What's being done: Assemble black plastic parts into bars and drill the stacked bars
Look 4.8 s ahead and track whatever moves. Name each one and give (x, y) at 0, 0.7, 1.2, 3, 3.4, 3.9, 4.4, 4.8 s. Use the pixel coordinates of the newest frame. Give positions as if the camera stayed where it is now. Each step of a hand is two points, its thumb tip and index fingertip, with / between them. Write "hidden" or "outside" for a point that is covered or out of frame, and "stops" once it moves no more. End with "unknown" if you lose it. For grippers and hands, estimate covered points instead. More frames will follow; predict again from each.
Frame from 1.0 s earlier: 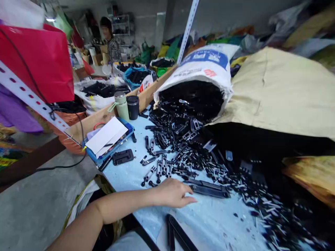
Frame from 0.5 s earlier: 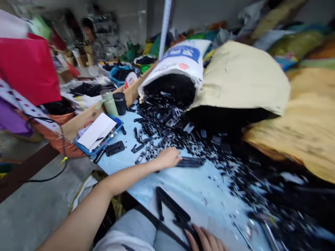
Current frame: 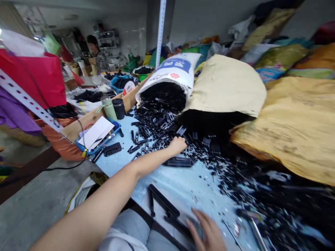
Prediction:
black plastic channel bar: (164, 201) (164, 201) (163, 198) (157, 196) (160, 200) (165, 229) (178, 223) (174, 182)
black forked plastic bar: (181, 227) (181, 227) (181, 227) (181, 227) (181, 227) outside (182, 231) (177, 190)
short black plastic link: (151, 203) (151, 203) (150, 200) hidden (152, 213) hidden hidden hidden
left hand: (183, 144)/(183, 146) (148, 179)/(152, 174) (151, 188)/(157, 182) unknown
right hand: (191, 222)/(191, 209) (190, 155)/(191, 154) (196, 158)/(196, 156) (151, 199)/(150, 184) (160, 214)/(164, 195) outside (172, 187)/(164, 179) (185, 160)/(187, 155)

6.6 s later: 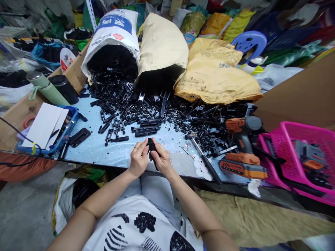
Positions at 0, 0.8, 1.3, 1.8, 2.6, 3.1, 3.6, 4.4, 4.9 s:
black plastic channel bar: (153, 151) (152, 149) (151, 158) (146, 155) (144, 155) (142, 156) (149, 154) stops
short black plastic link: (148, 148) (150, 146) hidden hidden hidden hidden (141, 160) stops
left hand: (146, 148)/(148, 139) (149, 143)/(155, 137) (150, 158)/(157, 157) (146, 155)/(150, 150) (157, 166)/(156, 154) (156, 166)/(154, 155) (161, 138)/(161, 131) (136, 141)/(134, 140) (137, 150)/(139, 149)
right hand: (153, 152)/(152, 138) (151, 151)/(156, 138) (206, 111)/(209, 110) (210, 106)/(206, 108) (162, 167)/(166, 164) (161, 165)/(163, 162) (165, 163)/(167, 160) (169, 125)/(169, 123) (163, 152)/(163, 154)

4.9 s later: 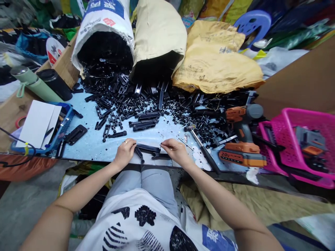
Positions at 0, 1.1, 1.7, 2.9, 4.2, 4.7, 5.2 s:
black plastic channel bar: (148, 148) (150, 150) (158, 200) (141, 129) stops
black forked plastic bar: (166, 157) (169, 153) (182, 207) hidden hidden hidden hidden
black plastic channel bar: (161, 98) (161, 98) (161, 98) (161, 100) (146, 141) (151, 148) (145, 147)
black forked plastic bar: hidden hidden hidden hidden hidden (202, 106) (187, 123)
left hand: (135, 144)/(137, 143) (153, 155)/(154, 146) (151, 181)/(152, 184) unknown
right hand: (162, 146)/(162, 147) (155, 161)/(158, 149) (190, 204)/(183, 192) (157, 102)/(162, 98) (147, 145)/(145, 133) (202, 105)/(205, 102) (182, 127)/(183, 124)

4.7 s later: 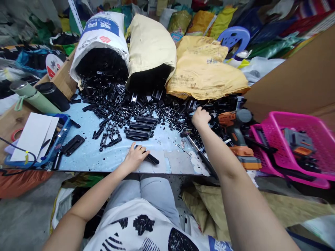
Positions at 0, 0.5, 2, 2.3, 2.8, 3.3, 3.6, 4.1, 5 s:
black plastic channel bar: (148, 156) (143, 155) (142, 157) (140, 159) (145, 153) stops
black forked plastic bar: (195, 113) (182, 130) (163, 167) (167, 164) (164, 161) (167, 161) (167, 161) (167, 161) (163, 161)
left hand: (141, 155)/(150, 152) (146, 159)/(148, 153) (157, 168)/(154, 156) (154, 167)/(152, 157) (152, 117)/(152, 115) (143, 119)/(142, 125) (130, 146)/(129, 152) (133, 148)/(130, 153) (152, 160)/(149, 154)
right hand: (194, 112)/(197, 109) (178, 133)/(178, 131) (161, 170)/(165, 167) (161, 166)/(165, 163) (164, 163)/(166, 159) (167, 119)/(167, 119) (168, 122)/(167, 120) (159, 151)/(160, 151) (161, 164)/(170, 159)

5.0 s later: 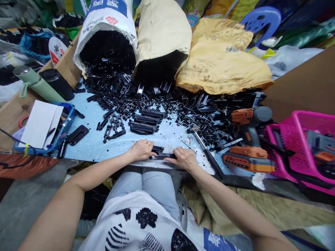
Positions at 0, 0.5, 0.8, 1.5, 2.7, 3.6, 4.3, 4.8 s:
black plastic channel bar: (153, 149) (165, 194) (145, 146) (140, 135) stops
black forked plastic bar: (167, 156) (174, 199) (151, 150) hidden hidden hidden hidden hidden
black plastic channel bar: hidden hidden (166, 102) (157, 156) (153, 145) (150, 146) (150, 153) (143, 152)
short black plastic link: hidden hidden hidden (106, 114) (144, 141) (145, 144) hidden hidden
left hand: (156, 155)/(153, 148) (152, 198)/(164, 175) (154, 154)/(153, 144) (106, 116)/(102, 114) (143, 145)/(146, 134) (143, 144)/(147, 133) (147, 151)/(155, 150) (154, 142)/(150, 128)
right hand: (166, 159)/(175, 155) (156, 161)/(149, 152) (163, 103)/(167, 100) (170, 160)/(166, 151) (155, 152)/(152, 138) (150, 150)/(151, 137) (190, 90)/(194, 89) (177, 154)/(169, 142)

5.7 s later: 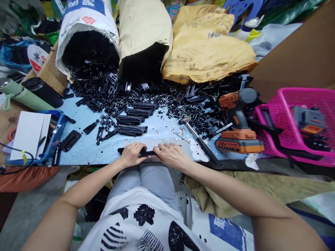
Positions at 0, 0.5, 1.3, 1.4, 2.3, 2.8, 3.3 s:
black plastic channel bar: (132, 151) (144, 150) (140, 149) (141, 148) (141, 150) (148, 157) (153, 202)
black forked plastic bar: (160, 152) (160, 153) (160, 153) (160, 153) (163, 154) (162, 161) (155, 206)
left hand: (148, 156)/(145, 148) (163, 113)/(165, 112) (119, 149)/(124, 149) (120, 150)/(125, 150) (125, 151)/(129, 149) (148, 161)/(141, 157) (133, 215)/(148, 175)
right hand: (153, 155)/(157, 150) (172, 126)/(172, 124) (155, 144)/(156, 142) (154, 145)/(154, 144) (155, 153)/(150, 148) (162, 168)/(171, 161) (151, 173)/(143, 152)

